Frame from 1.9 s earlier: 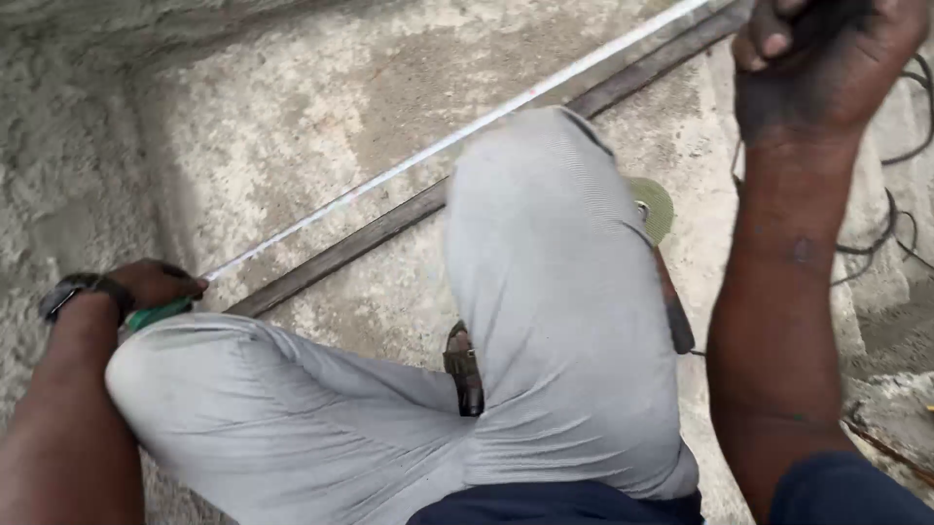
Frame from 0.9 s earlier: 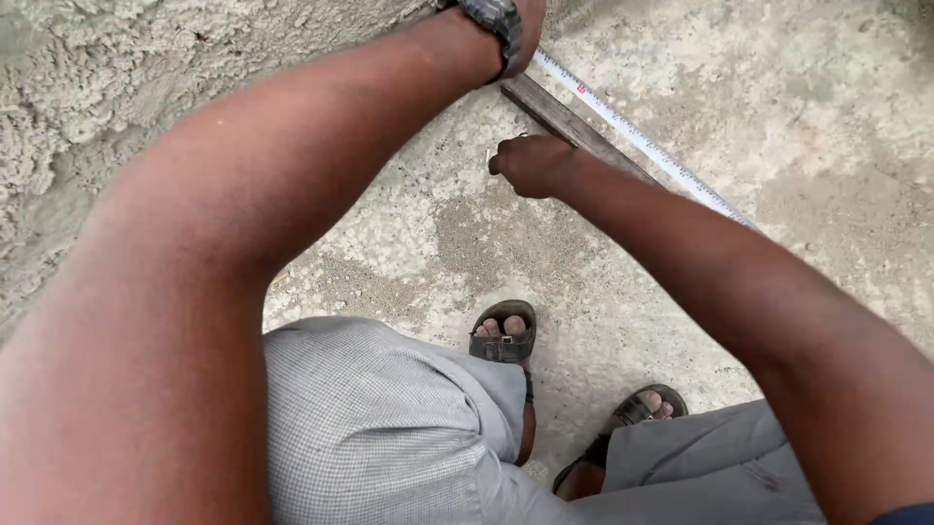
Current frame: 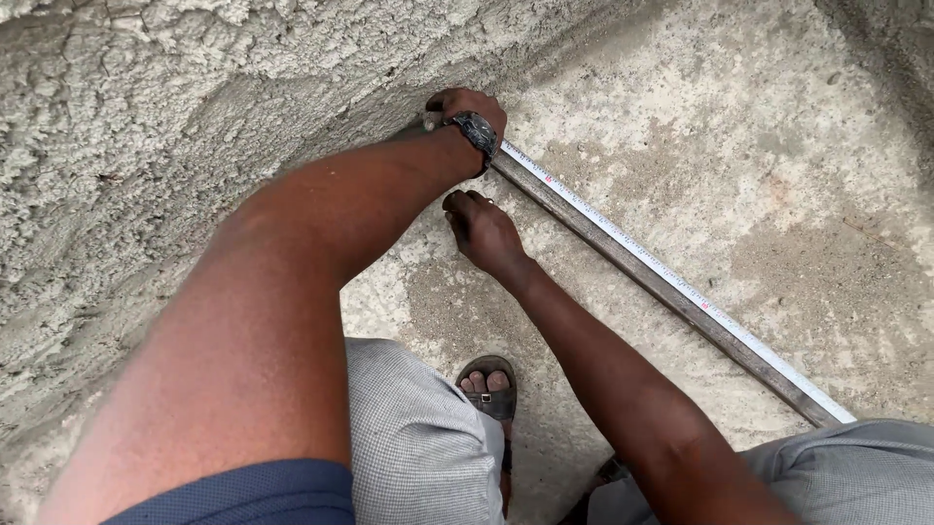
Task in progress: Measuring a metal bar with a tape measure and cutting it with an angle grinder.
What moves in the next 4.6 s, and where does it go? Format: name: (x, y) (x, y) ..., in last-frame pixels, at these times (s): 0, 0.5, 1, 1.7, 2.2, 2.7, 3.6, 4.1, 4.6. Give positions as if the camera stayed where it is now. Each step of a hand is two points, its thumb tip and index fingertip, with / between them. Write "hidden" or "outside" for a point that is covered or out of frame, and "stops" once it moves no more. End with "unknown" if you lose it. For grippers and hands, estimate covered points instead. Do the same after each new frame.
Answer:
small white chalk piece: (504, 181) (528, 159) (512, 180) (490, 209) (548, 179) (547, 181) (547, 184) hidden hidden
left hand: (476, 135)/(466, 120) (474, 143)/(470, 116) (475, 146)/(471, 120) (479, 143)/(474, 121) (481, 146)/(475, 120) (481, 147)/(476, 124) stops
right hand: (452, 221)/(446, 210) (530, 166)/(536, 151) (532, 167)/(535, 160) (493, 218)/(492, 207) (554, 186)/(556, 181) (552, 185)/(555, 181) (551, 191)/(555, 186) (552, 192)/(556, 188) (480, 260)/(483, 253)

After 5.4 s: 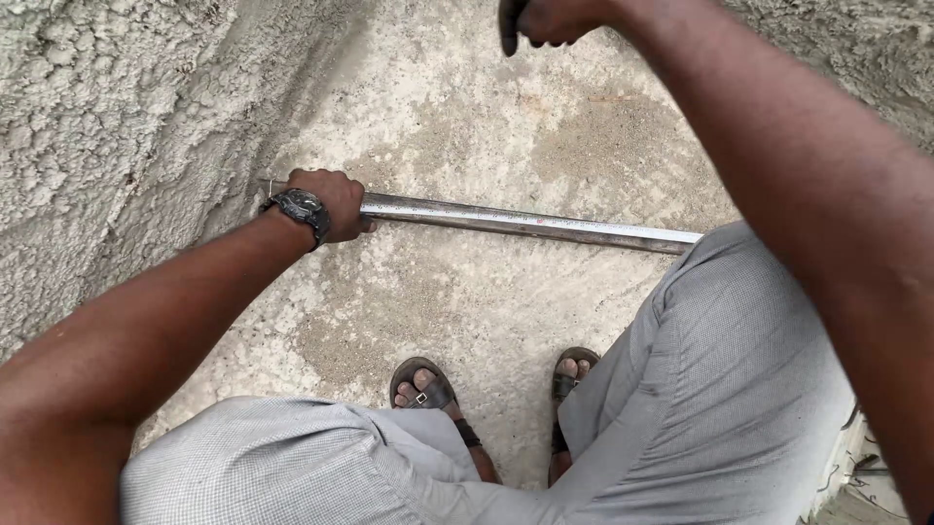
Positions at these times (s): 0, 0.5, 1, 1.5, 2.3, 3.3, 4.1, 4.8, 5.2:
long metal bar: (540, 230) (612, 216) (711, 235) (741, 234) (757, 238) (599, 311) (779, 289) (803, 270) (730, 264)
green and white tape measure: (365, 213) (431, 211) (448, 267) (545, 283) (669, 272) (704, 304) (651, 270) (754, 209) (887, 235)
left hand: (371, 229)/(344, 207) (427, 223)/(426, 207) (477, 278)/(456, 255) (515, 284)/(508, 262) (521, 269)/(509, 217) (388, 383)/(362, 366) (462, 326)/(442, 300) (452, 320)/(430, 297) (427, 316)/(415, 290)
right hand: (535, 19)/(524, 19) (629, 261)/(638, 210) (576, 272)/(581, 254) (557, 278)/(552, 246) (678, 295)/(680, 259) (705, 324)/(715, 295) (657, 294)/(671, 275) (742, 222)/(755, 199) (850, 234)/(883, 205)

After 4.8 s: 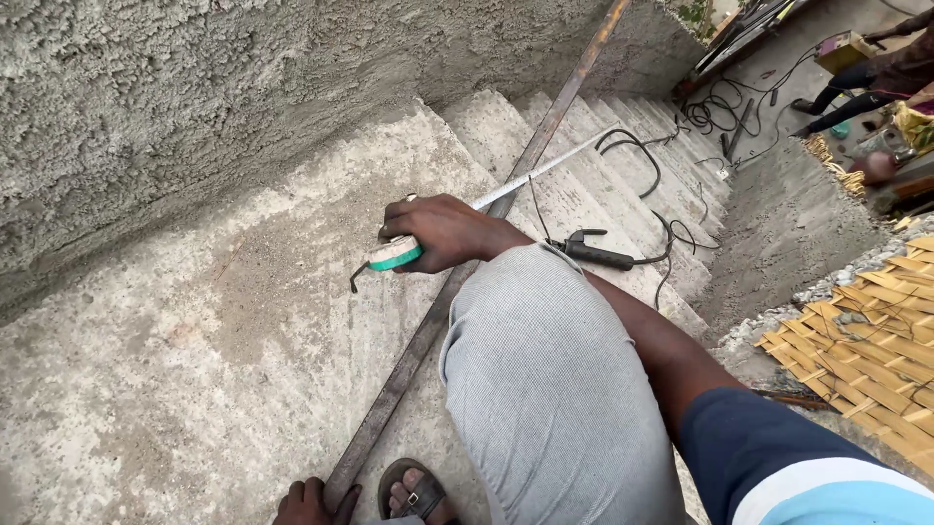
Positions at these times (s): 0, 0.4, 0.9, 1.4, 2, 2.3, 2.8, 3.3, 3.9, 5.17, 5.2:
long metal bar: (504, 201) (477, 229) (476, 241) (479, 234) (477, 250) stops
green and white tape measure: (394, 254) (479, 181) (477, 193) (479, 154) (477, 25) (352, 61) (364, 347) (347, 380) (360, 335) outside outside
small white chalk piece: hidden hidden hidden (517, 103) (460, 137) (427, 158) (358, 199) hidden hidden hidden hidden
left hand: (354, 490)/(321, 496) (346, 496)/(315, 492) (340, 498)/(310, 483) (322, 498)/(285, 476) (195, 428)/(164, 404) (253, 203)/(325, 221) (402, 300)/(409, 261) (374, 337)/(386, 346) (397, 286)/(406, 298) (220, 504)/(231, 517) (214, 514)/outside
right hand: (395, 273)/(390, 243) (462, 203)/(459, 166) (464, 216)/(460, 177) (468, 186)/(471, 141) (457, 82)/(467, 7) (381, 136)/(355, 40) (418, 279)/(363, 226) (511, 231)/(508, 215) (443, 239)/(430, 217) (150, 368)/(169, 374) (142, 381)/(161, 385)

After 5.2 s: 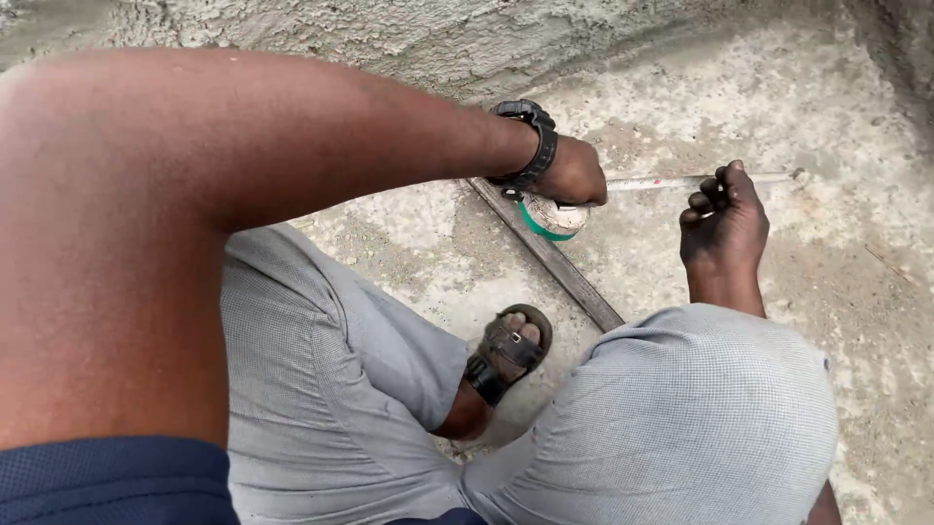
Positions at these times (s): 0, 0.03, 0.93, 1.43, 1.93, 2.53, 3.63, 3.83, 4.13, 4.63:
long metal bar: (562, 268) (562, 268) (562, 268) (562, 268) (493, 194) (502, 211) (513, 220) (508, 218) (499, 210) (510, 216)
green and white tape measure: (552, 216) (544, 216) (391, 223) (407, 272) (363, 278) stops
small white chalk piece: hidden hidden hidden hidden (458, 166) (455, 172) (460, 177) (453, 176) (443, 183) hidden
left hand: (593, 205)/(567, 207) (588, 201)/(563, 202) (407, 223)/(409, 246) (405, 223)/(409, 213) (413, 195)/(403, 164) (432, 186)/(426, 161) stops

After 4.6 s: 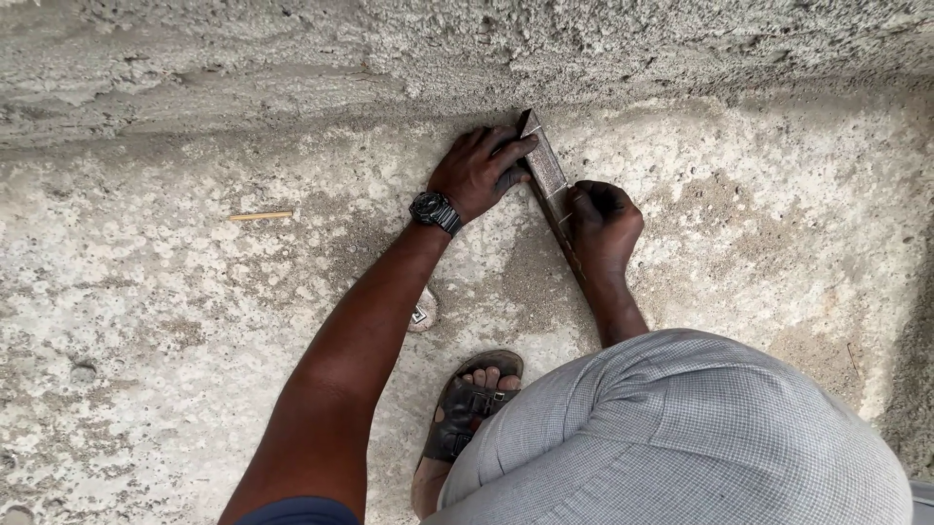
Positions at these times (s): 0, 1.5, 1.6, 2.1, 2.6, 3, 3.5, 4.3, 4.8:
long metal bar: (559, 216) (566, 210) (568, 211) (566, 214) (564, 211) (570, 210) (587, 239) (697, 485) outside
small white chalk piece: hidden hidden hidden hidden hidden hidden hidden (725, 471) (706, 436)
left hand: (526, 178)/(532, 142) (531, 183)/(536, 143) (530, 182)/(537, 143) (530, 182)/(538, 144) (530, 181)/(538, 145) (532, 180)/(540, 143) (533, 182)/(542, 143) (578, 155)/(591, 147) (643, 266)/(666, 253)
right hand: (576, 195)/(577, 187) (586, 224)/(588, 221) (580, 227)/(581, 224) (589, 224)/(591, 220) (575, 229)/(578, 226) (581, 227)/(583, 225) (637, 230)/(634, 220) (723, 476)/(729, 462) (699, 430)/(715, 430)

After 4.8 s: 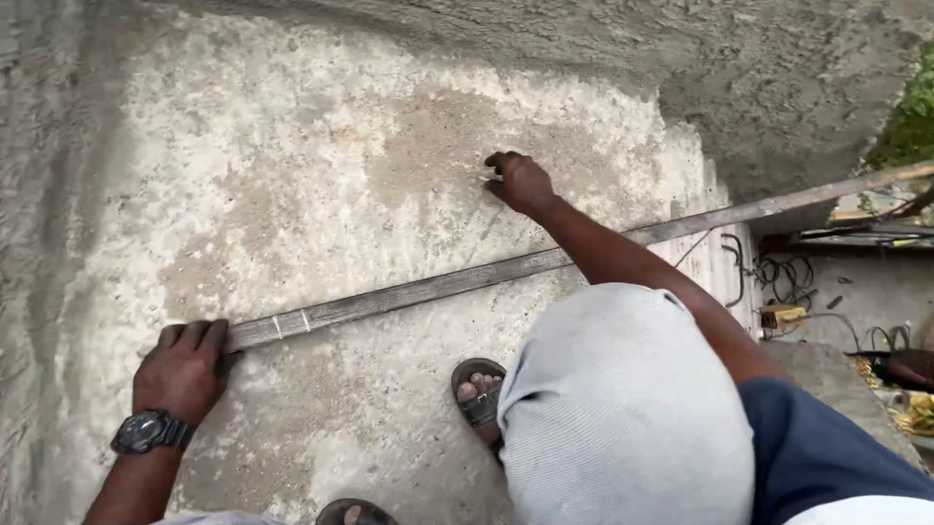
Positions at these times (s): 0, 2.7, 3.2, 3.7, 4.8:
long metal bar: (547, 261) (481, 266) (479, 263) (458, 253) (489, 225)
left hand: (236, 353)/(223, 321) (201, 295)/(190, 276) (210, 282)/(189, 296) (221, 276)/(219, 291) (263, 277)/(244, 265)

